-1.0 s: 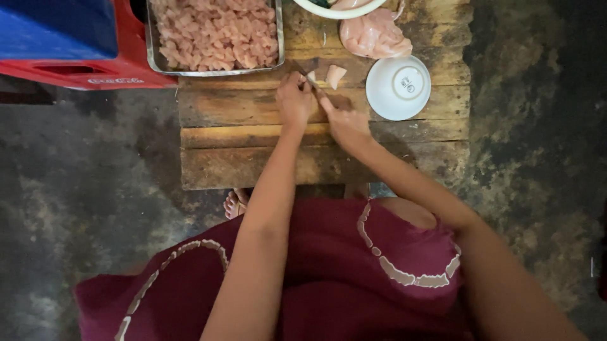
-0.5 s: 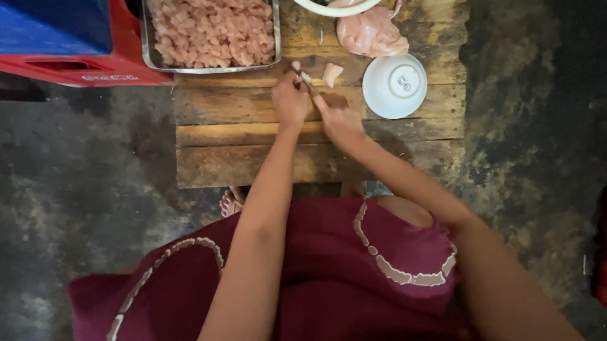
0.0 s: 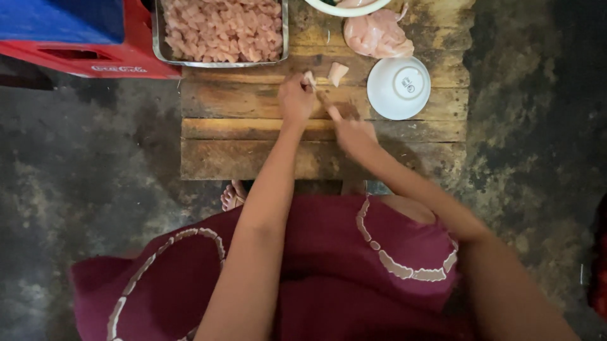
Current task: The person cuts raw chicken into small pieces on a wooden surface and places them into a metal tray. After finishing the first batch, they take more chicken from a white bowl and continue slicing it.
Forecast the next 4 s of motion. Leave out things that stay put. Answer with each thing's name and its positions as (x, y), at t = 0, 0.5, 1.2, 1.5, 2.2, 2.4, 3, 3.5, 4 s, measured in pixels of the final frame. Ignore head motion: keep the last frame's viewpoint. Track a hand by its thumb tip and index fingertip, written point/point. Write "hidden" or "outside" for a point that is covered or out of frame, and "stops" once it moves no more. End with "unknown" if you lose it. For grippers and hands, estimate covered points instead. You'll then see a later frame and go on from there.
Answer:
small kitchen knife: (324, 101) (332, 105) (311, 98) (322, 113) (374, 128) (377, 116) (339, 76) (356, 110) (367, 112)
small raw chicken piece: (308, 78) (308, 82) (299, 81) (298, 83) (257, 31) hidden hidden hidden hidden
left hand: (305, 82)/(304, 80) (304, 85)/(302, 82) (298, 90)/(295, 89) (286, 83)/(284, 79) (265, 43)/(266, 22) (309, 58)/(313, 42) (329, 67)/(328, 65) (322, 65)/(319, 65) (310, 83)/(313, 80)
right hand: (340, 124)/(329, 101) (342, 128)/(336, 110) (325, 120)/(323, 104) (338, 132)/(336, 114) (387, 151)/(383, 134) (385, 139)/(384, 121) (345, 97)/(349, 78) (368, 136)/(368, 115) (382, 140)/(380, 118)

